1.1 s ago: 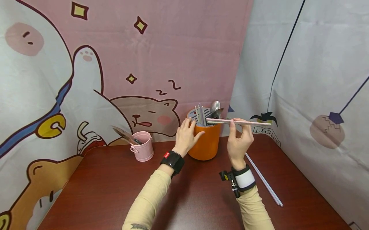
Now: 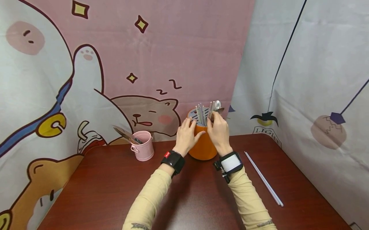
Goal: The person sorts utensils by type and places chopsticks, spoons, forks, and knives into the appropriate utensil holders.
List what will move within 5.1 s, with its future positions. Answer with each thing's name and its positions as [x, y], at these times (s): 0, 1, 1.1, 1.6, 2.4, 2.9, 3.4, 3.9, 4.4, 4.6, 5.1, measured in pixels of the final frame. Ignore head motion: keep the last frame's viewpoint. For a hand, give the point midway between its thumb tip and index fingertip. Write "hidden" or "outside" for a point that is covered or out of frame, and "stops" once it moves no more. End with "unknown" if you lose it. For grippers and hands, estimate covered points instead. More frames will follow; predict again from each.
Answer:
pair of lavender chopsticks: [264, 179] [264, 179] [264, 179] [264, 179] [264, 179] [261, 176] [257, 171] [255, 170] [255, 163] [255, 159] [252, 146]
right hand: [209, 116] [208, 116] [209, 118] [216, 128] [249, 149] [262, 168] [259, 174] [256, 175] [257, 168] [257, 162] [253, 147]

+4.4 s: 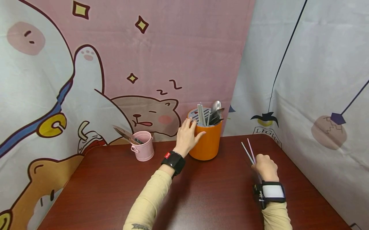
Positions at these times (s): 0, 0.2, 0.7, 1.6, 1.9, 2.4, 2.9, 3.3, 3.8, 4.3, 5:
pair of lavender chopsticks: [255, 164] [255, 159] [252, 147] [248, 135] [246, 137] [230, 124] [211, 114] [208, 115] [208, 118] [211, 117] [211, 117]
right hand: [257, 168] [257, 162] [254, 147] [240, 135] [236, 133] [222, 122] [210, 118] [207, 117] [208, 122] [209, 133] [203, 143]

